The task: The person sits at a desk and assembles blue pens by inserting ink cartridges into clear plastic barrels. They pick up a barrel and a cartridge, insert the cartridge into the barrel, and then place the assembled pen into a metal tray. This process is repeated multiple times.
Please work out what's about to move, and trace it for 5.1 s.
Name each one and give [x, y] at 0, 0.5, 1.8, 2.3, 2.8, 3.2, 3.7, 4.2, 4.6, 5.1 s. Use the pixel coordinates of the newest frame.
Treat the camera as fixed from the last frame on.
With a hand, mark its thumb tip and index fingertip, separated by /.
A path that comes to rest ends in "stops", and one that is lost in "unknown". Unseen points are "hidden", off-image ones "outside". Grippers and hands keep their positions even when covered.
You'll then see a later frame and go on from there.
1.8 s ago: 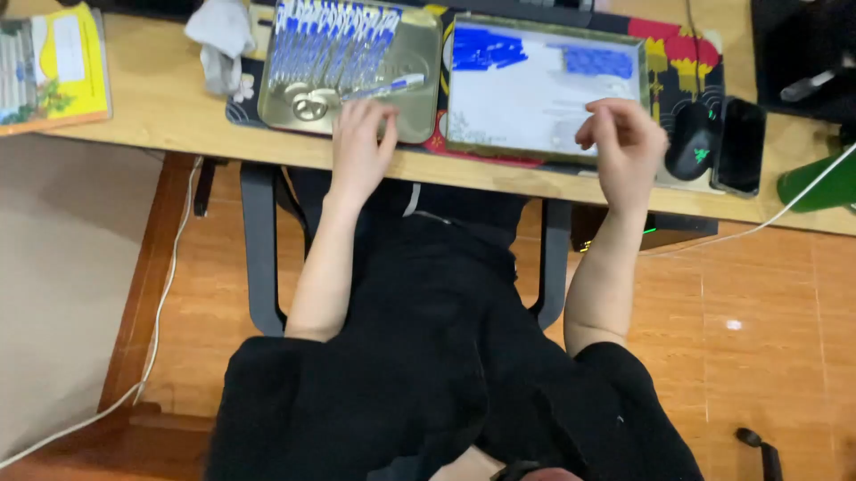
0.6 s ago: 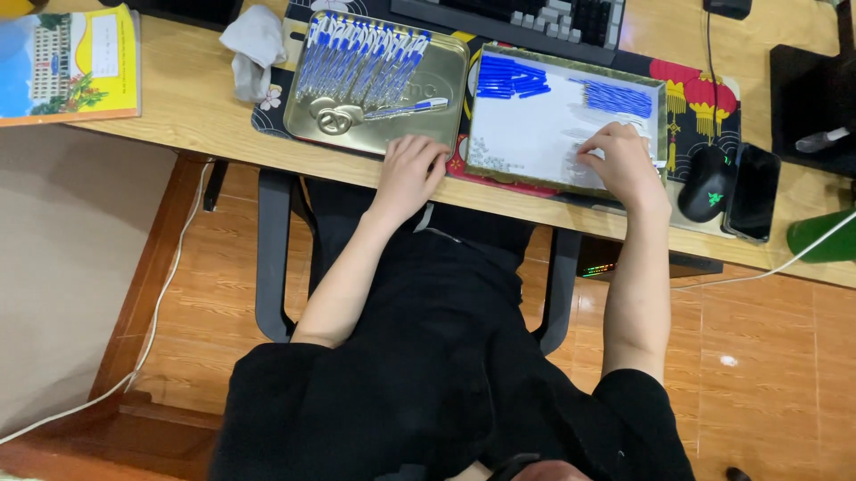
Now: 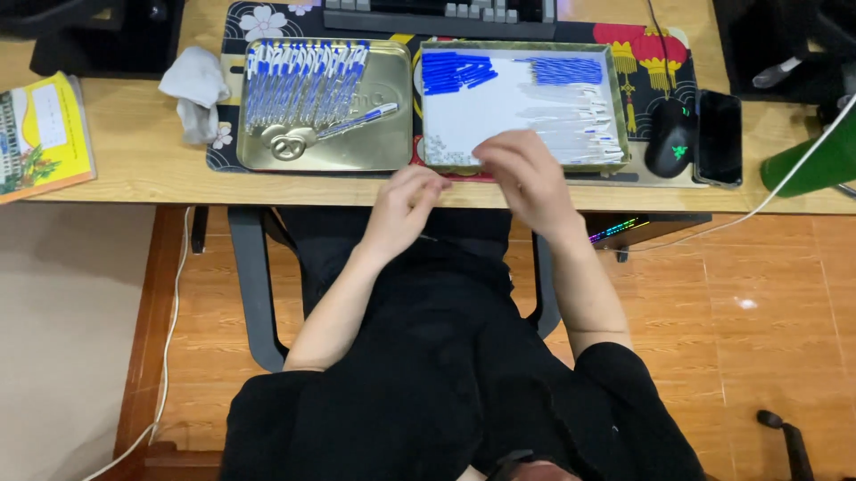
clear pen barrel: [453, 133] [329, 139] [410, 152] [416, 150] [416, 152] [443, 134] [443, 146] [450, 134] [438, 111] [427, 107]
small metal spring: hidden hidden [449, 125] [446, 141] [450, 142] [479, 129] [471, 134] [472, 124] hidden hidden
left hand: [438, 184]/[448, 186] [352, 136]/[366, 139] [416, 163]/[422, 158] [423, 164]/[418, 156] [430, 158]/[426, 159] [441, 143]/[425, 140] [452, 148]/[438, 136] [460, 139]/[447, 121] [451, 111]/[448, 91] [438, 110]/[437, 94]
right hand: [485, 159]/[472, 150] [443, 150]/[434, 144] [450, 115]/[451, 111] [445, 134]/[449, 124] [450, 139]/[456, 136] [478, 126]/[485, 114] [472, 129]/[482, 123] [475, 122]/[480, 119] [539, 66]/[536, 63] [575, 78]/[568, 72]

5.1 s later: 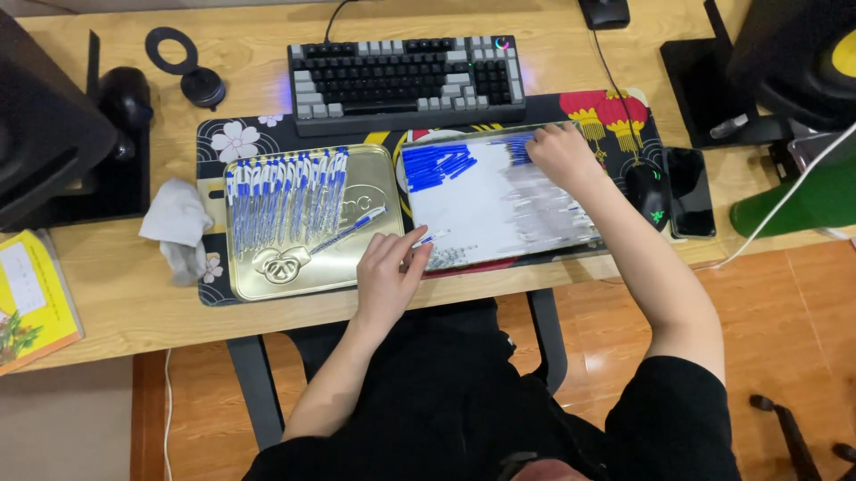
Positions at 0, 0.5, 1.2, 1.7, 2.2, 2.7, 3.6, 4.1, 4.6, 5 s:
clear pen barrel: [419, 244] [405, 262] [438, 300] [433, 299] [406, 294] [373, 291] [420, 313] [420, 310] [431, 313] [418, 318]
blue ink cartridge: hidden [543, 184] [497, 266] [470, 273] hidden hidden hidden hidden hidden hidden
blue pen cap: hidden hidden hidden hidden hidden [469, 188] [451, 299] [445, 288] [454, 302] [462, 316]
left hand: [430, 246]/[426, 230] [409, 268]/[414, 245] [448, 300]/[453, 288] [454, 295]/[455, 286] [420, 288]/[427, 274] [360, 267]/[370, 248] [435, 306]/[441, 294] [435, 304]/[433, 290] [443, 312]/[444, 288] [448, 318]/[450, 292]
right hand: [545, 155]/[538, 150] [538, 160]/[525, 152] [470, 277]/[465, 276] [450, 288]/[445, 279] [474, 196]/[464, 188] [474, 190]/[474, 188] [442, 307]/[434, 297] [434, 299]/[436, 296] [444, 314]/[438, 301] [461, 372]/[445, 271]

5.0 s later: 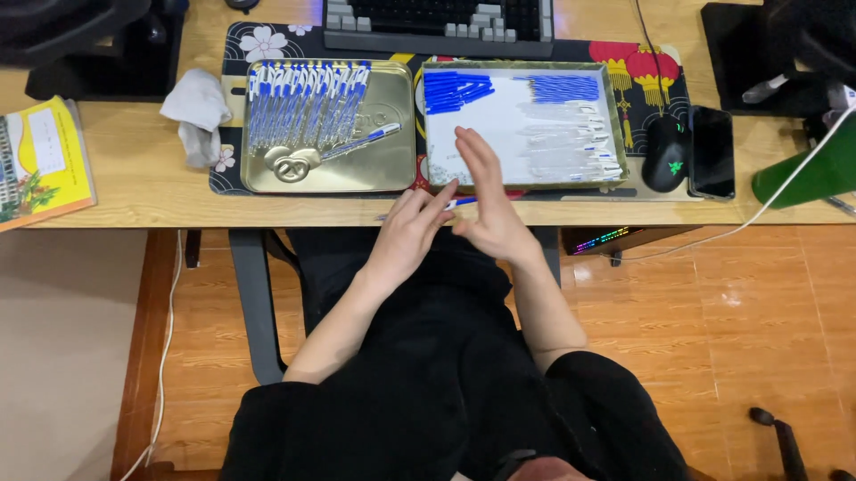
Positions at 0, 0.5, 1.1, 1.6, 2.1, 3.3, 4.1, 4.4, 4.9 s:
clear pen barrel: [421, 210] [410, 193] [303, 108] hidden hidden hidden hidden hidden hidden
blue pen cap: [465, 202] [434, 185] hidden hidden hidden hidden hidden hidden hidden
clear pen barrel: hidden hidden hidden [563, 134] [430, 219] [390, 169] [407, 178] [414, 184] [417, 186]
left hand: [451, 215]/[456, 186] [417, 200]/[425, 183] [333, 89]/[328, 88] [359, 100]/[346, 88] [450, 147]/[478, 156] [399, 175]/[399, 154] [416, 182]/[415, 166] [423, 190]/[424, 174] [427, 192]/[425, 179]
right hand: [457, 241]/[455, 141] [492, 211]/[492, 117] [511, 133]/[515, 102] [554, 135]/[552, 136] [429, 207]/[436, 221] [468, 145]/[466, 146] [458, 160]/[462, 155] [476, 145]/[473, 141] [441, 184]/[441, 178]

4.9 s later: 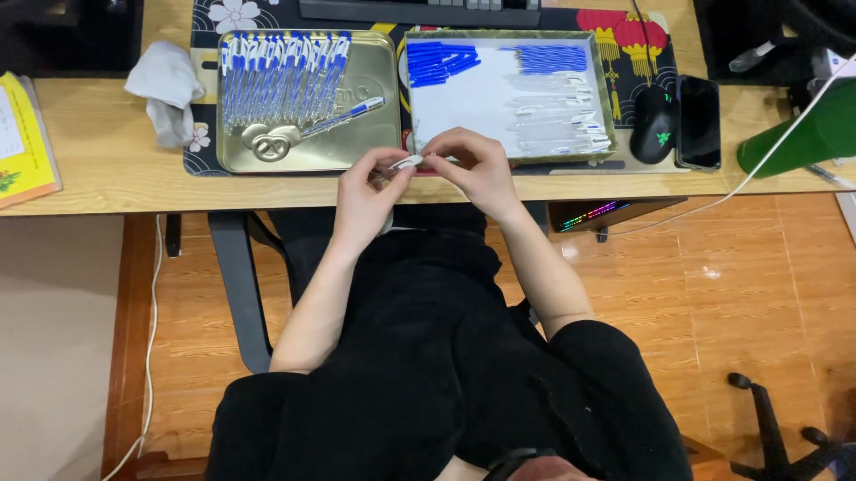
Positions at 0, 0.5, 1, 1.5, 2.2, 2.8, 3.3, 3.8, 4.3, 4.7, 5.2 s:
clear pen barrel: [403, 164] [399, 163] [389, 165] [393, 170] [396, 175] [400, 173] [379, 170] [376, 161] [393, 169] [404, 180] [374, 184]
blue ink cartridge: hidden hidden hidden [519, 108] [457, 150] [434, 152] hidden hidden hidden hidden hidden
left hand: [413, 170]/[410, 156] [413, 168]/[406, 154] [405, 166]/[403, 153] [413, 171]/[397, 170] [416, 171]/[420, 162] [416, 170]/[421, 163] [397, 162]/[405, 156] [391, 157]/[400, 147] [410, 169]/[411, 159] [421, 179]/[423, 174] [414, 176]/[415, 162]
right hand: [427, 161]/[427, 154] [429, 153]/[426, 127] [552, 51]/[547, 57] [530, 67]/[516, 61] [426, 168]/[424, 161] [422, 164]/[411, 162] [455, 99]/[446, 97] [444, 80]/[455, 86] [436, 163]/[431, 157] [433, 172]/[430, 152] [421, 173]/[419, 160]

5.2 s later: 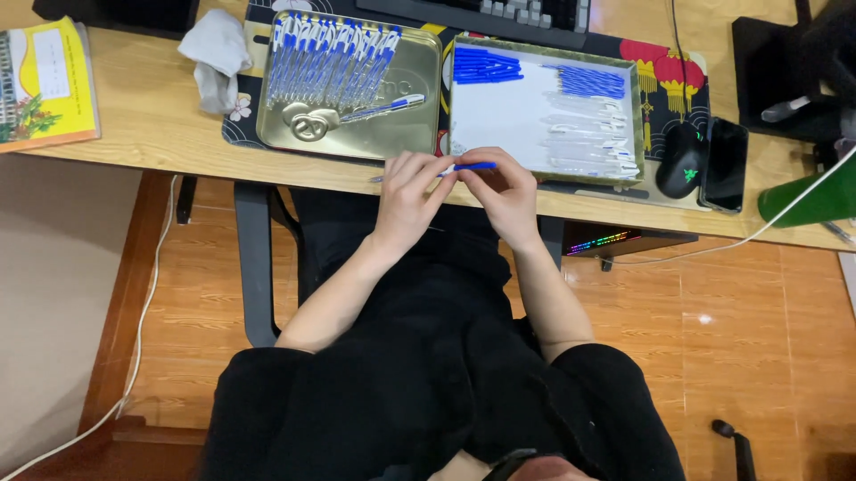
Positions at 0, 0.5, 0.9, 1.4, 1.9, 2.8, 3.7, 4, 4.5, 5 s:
clear pen barrel: [415, 174] [424, 172] [423, 172] [426, 176] [426, 178] [426, 157] [422, 132] [435, 128] [453, 139] [457, 135]
blue pen cap: [475, 167] [485, 162] [484, 165] [486, 170] [483, 171] [458, 152] [456, 118] [470, 115] [489, 129] [491, 122]
left hand: [454, 172]/[458, 159] [458, 174]/[463, 148] [457, 174]/[467, 150] [462, 179]/[471, 155] [457, 182]/[468, 165] [443, 164]/[433, 138] [439, 135]/[416, 134] [450, 131]/[423, 130] [472, 144]/[444, 133] [470, 139]/[447, 132]
right hand: [462, 170]/[462, 157] [479, 158]/[472, 154] [478, 165]/[478, 156] [473, 170]/[470, 163] [471, 184]/[487, 109] [551, 157]/[579, 94] [507, 180]/[589, 100] [496, 182]/[584, 93] [474, 174]/[537, 90] [438, 243]/[428, 223]

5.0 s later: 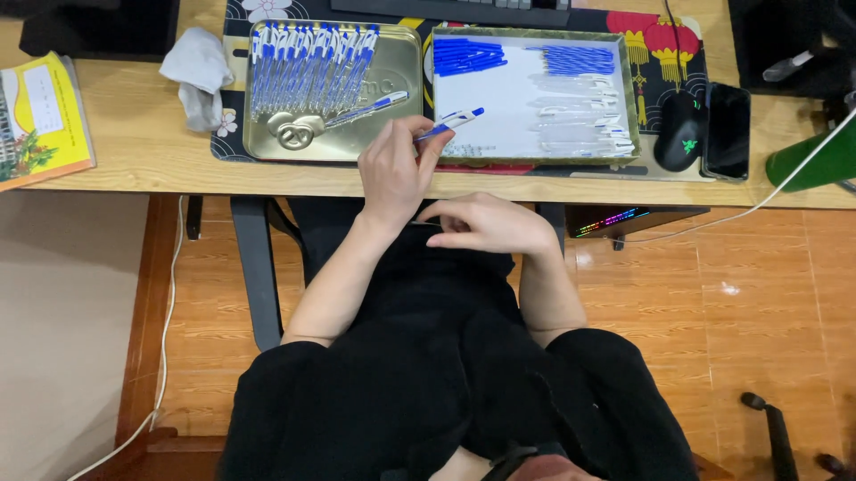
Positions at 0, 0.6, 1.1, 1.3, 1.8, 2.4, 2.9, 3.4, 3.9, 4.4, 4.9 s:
clear pen barrel: [436, 131] [252, 81] hidden hidden hidden hidden hidden hidden hidden hidden hidden
clear pen barrel: hidden hidden hidden hidden [570, 107] [561, 105] [436, 162] [353, 139] [430, 365] [438, 382] [453, 202]
left hand: [450, 134]/[426, 130] [265, 72]/[253, 62] [398, 129]/[399, 122] [401, 129]/[402, 122] [393, 128]/[396, 121] [400, 138]/[407, 130] [445, 166]/[451, 146] [368, 135]/[368, 135] [471, 437]/[496, 413] [481, 476]/[499, 448] [467, 203]/[481, 190]
right hand: [428, 241]/[418, 222] [454, 213]/[440, 186] [566, 107]/[562, 107] [563, 112]/[554, 114] [568, 104]/[566, 102] [559, 102]/[560, 99] [451, 164]/[447, 157] [445, 124]/[441, 119] [452, 130]/[453, 132] [451, 132]/[454, 134] [479, 141]/[474, 134]

